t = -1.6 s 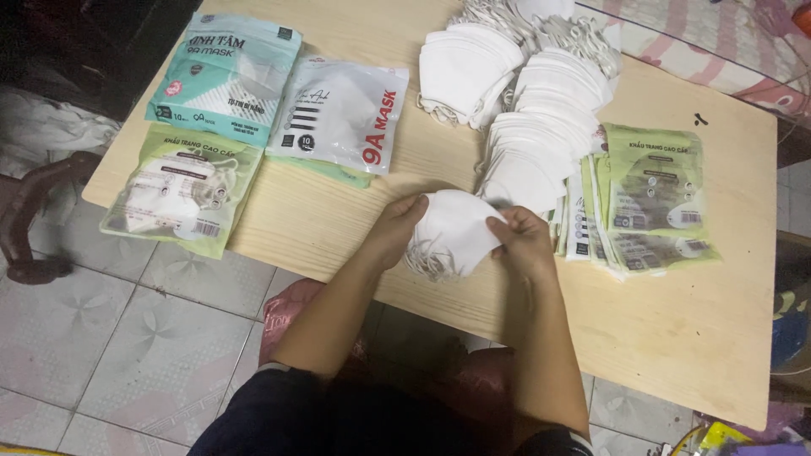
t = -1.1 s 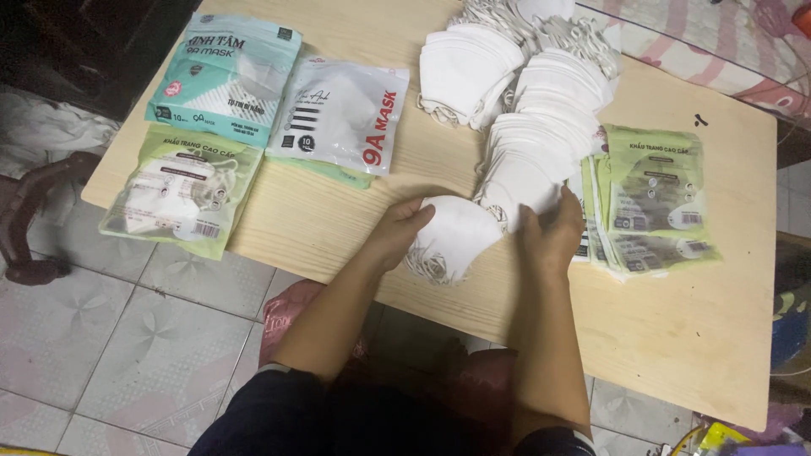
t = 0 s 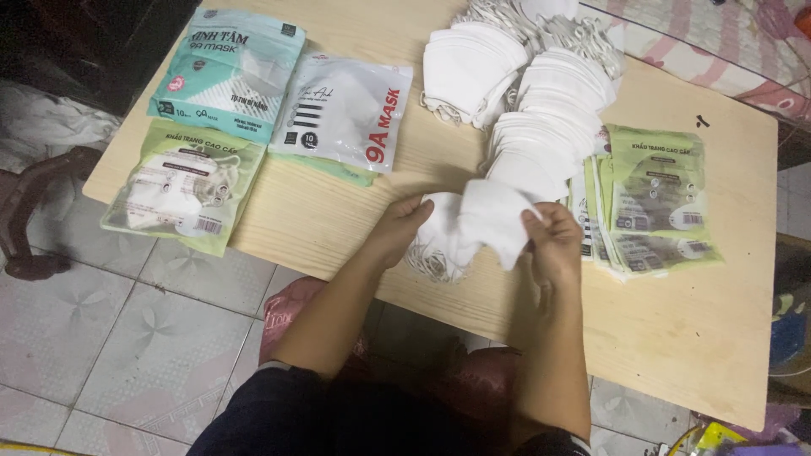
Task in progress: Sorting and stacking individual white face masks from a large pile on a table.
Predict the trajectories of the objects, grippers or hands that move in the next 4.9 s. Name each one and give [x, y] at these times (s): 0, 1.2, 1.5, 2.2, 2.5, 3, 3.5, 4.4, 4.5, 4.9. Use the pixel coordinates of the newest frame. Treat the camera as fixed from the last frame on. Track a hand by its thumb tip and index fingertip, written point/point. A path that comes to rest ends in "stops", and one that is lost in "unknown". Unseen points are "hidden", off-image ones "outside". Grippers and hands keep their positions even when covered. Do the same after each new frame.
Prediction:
small stack of white masks: [440, 239] [450, 237] [452, 237] [442, 242] [451, 239] [452, 237] [452, 237] [453, 239] [452, 238] [430, 215]
white folded face mask: [494, 220] [457, 229] [458, 230] hidden hidden hidden hidden hidden hidden hidden
white folded face mask: hidden [515, 184] [515, 186] [487, 218] [462, 227] [460, 229] [459, 230] hidden hidden hidden
white folded face mask: hidden hidden hidden hidden [522, 184] [516, 185] [514, 185] [467, 228] [464, 225] [432, 190]
left hand: [433, 199]/[445, 199] [436, 204]/[444, 201] [435, 205]/[443, 201] [437, 202]/[443, 198] [440, 208]/[446, 201] [438, 209]/[445, 202] [438, 210]/[445, 204] [447, 211]/[450, 202] [439, 208]/[443, 200] [390, 180]/[398, 164]
right hand: [530, 209]/[531, 208] [527, 199]/[572, 181] [530, 197]/[550, 188] [516, 222]/[513, 218] [487, 230]/[486, 226] [523, 204]/[562, 189] [524, 202]/[550, 190] [488, 213]/[492, 214] [496, 216]/[497, 219] [458, 237]/[478, 205]

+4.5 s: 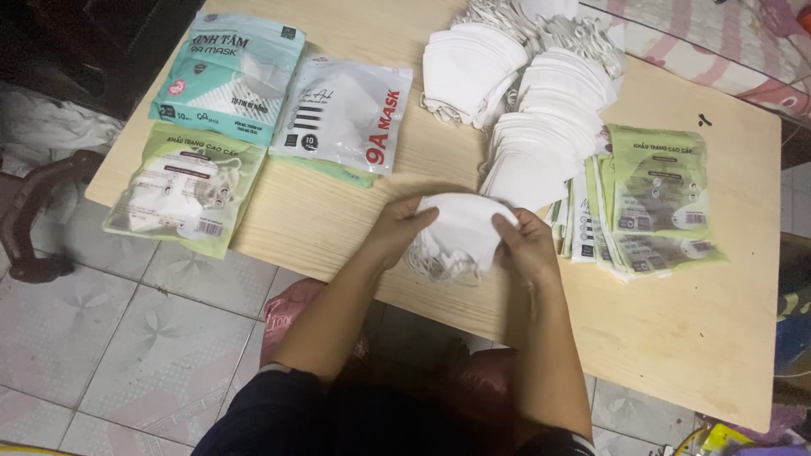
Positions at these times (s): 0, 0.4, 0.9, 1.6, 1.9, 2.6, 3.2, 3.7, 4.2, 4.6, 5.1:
small stack of white masks: [452, 239] [430, 217] [436, 217] [448, 236] [439, 241] [442, 240] [448, 240] [450, 238] [451, 238] [443, 237] [444, 236]
white folded face mask: [464, 227] [431, 191] [436, 195] [454, 228] hidden hidden hidden hidden hidden hidden hidden
white folded face mask: hidden [521, 189] [521, 189] [543, 201] [485, 228] [470, 234] [455, 234] [456, 231] [457, 231] [448, 228] hidden
white folded face mask: hidden hidden hidden hidden [517, 192] [517, 192] [517, 192] [513, 195] [519, 200] [516, 223] [450, 228]
left hand: [439, 210]/[442, 202] [389, 182]/[397, 166] [394, 186]/[399, 171] [435, 212]/[439, 198] [435, 208]/[439, 196] [432, 205]/[433, 193] [440, 214]/[446, 194] [433, 217]/[441, 193] [429, 216]/[443, 209] [429, 195]/[441, 203] [434, 209]/[435, 206]
right hand: [496, 217]/[497, 220] [458, 238]/[478, 206] [481, 226]/[500, 200] [572, 210]/[580, 209] [506, 216]/[508, 218] [497, 214]/[503, 216] [507, 204]/[519, 195] [513, 213]/[554, 189] [546, 206]/[554, 208] [537, 207]/[540, 209] [486, 214]/[490, 205]

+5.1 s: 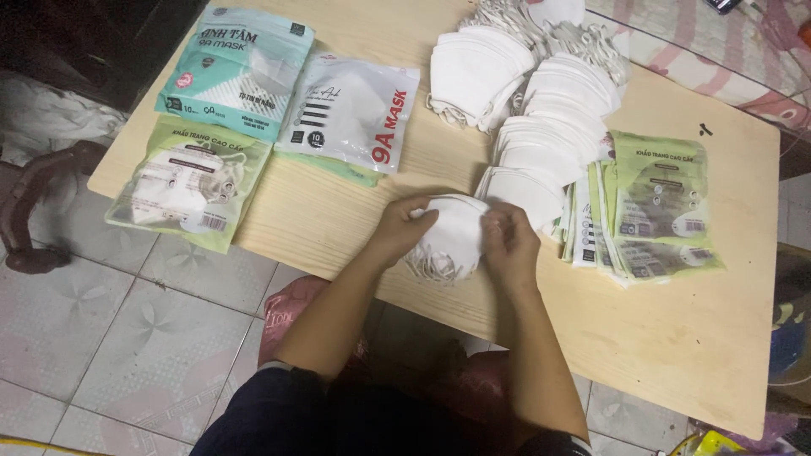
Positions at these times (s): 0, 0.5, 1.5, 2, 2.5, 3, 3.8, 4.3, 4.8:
small stack of white masks: [446, 238] [444, 248] [459, 234] [454, 239] [451, 242] [452, 260] [435, 263] stops
left hand: [437, 212]/[438, 208] [435, 212]/[439, 194] [427, 188]/[456, 190] [429, 192]/[454, 197] [447, 221]/[450, 210] [451, 249]/[459, 226] [421, 195]/[441, 213] [426, 195]/[443, 211] [434, 195]/[447, 206]
right hand: [489, 218]/[493, 209] [447, 256]/[458, 238] [454, 255]/[472, 226] [450, 257]/[460, 248] [482, 239]/[470, 215] [464, 264]/[469, 253] [454, 271]/[453, 252] [454, 272]/[455, 247] [465, 258]/[457, 252]

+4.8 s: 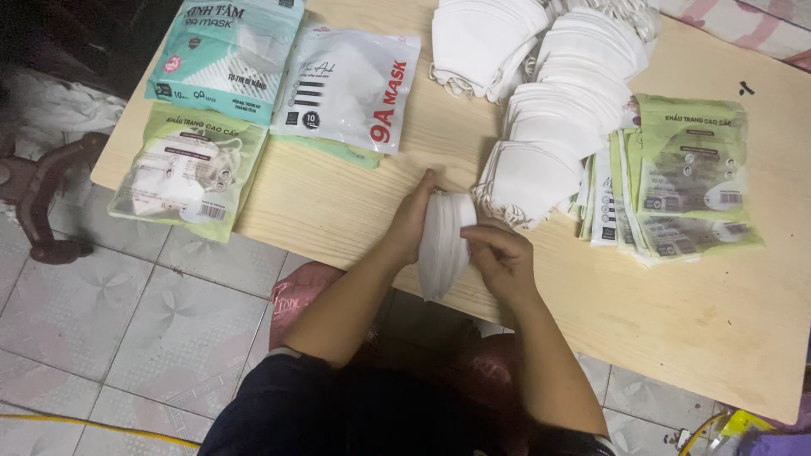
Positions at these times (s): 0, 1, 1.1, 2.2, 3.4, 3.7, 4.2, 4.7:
right hand: [470, 237]/[461, 230] [470, 234]/[465, 211] [471, 234]/[463, 217] [471, 233]/[462, 214] [472, 234]/[460, 222] [467, 233]/[472, 206] [460, 241]/[454, 223] [462, 236]/[458, 216]

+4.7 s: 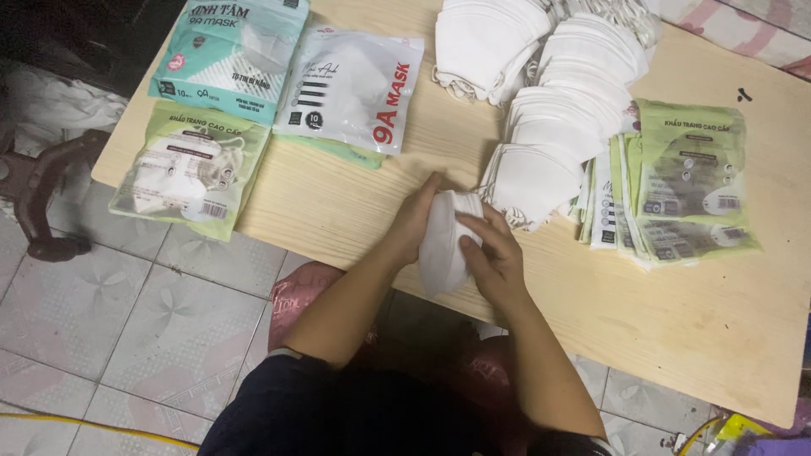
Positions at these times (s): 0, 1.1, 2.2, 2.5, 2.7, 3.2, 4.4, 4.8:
small stack of white masks: [447, 241] [470, 220] [409, 232] [409, 232] [409, 228] [395, 226] [550, 270] [530, 280]
green plastic mask pouch: [691, 162] [691, 162] [701, 175] [692, 175] [685, 172] [607, 272] [425, 268] [403, 257]
left hand: [440, 172]/[452, 189] [464, 249]/[460, 205] [422, 251]/[416, 246] [420, 254]/[414, 243] [421, 254]/[417, 247] [416, 246]/[412, 251] [487, 280]/[473, 227] [441, 267]/[445, 237]
right hand: [462, 239]/[459, 218] [496, 233]/[515, 212] [615, 214]/[649, 200] [621, 213]/[630, 203] [621, 214]/[628, 207] [542, 246]/[568, 196] [543, 277]/[557, 264] [531, 287]/[543, 270]

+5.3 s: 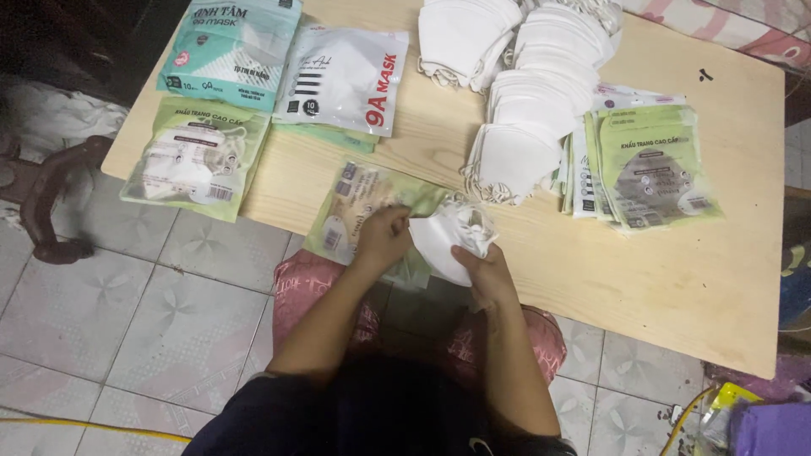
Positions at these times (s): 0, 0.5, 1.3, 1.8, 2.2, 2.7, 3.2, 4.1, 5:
small stack of white masks: [451, 238] [439, 243] [395, 233] [421, 298] [433, 250] [444, 273] [466, 249] [457, 214] [353, 59]
green plastic mask pouch: [374, 222] [362, 216] [401, 231] [437, 286] [444, 229] [449, 259] [476, 230] [468, 194] [355, 51]
left hand: [412, 226]/[411, 216] [406, 231]/[409, 212] [453, 271]/[455, 250] [433, 258]/[431, 246] [394, 216]/[403, 215] [400, 219]/[402, 219] [410, 237]/[410, 249] [389, 205]/[389, 188] [388, 194]/[390, 185]
right hand: [450, 247]/[458, 232] [432, 254]/[439, 236] [411, 254]/[410, 238] [442, 252]/[434, 236] [509, 238]/[571, 189] [491, 242]/[496, 229] [526, 220]/[531, 208] [479, 228]/[489, 206] [379, 54]/[409, 44]

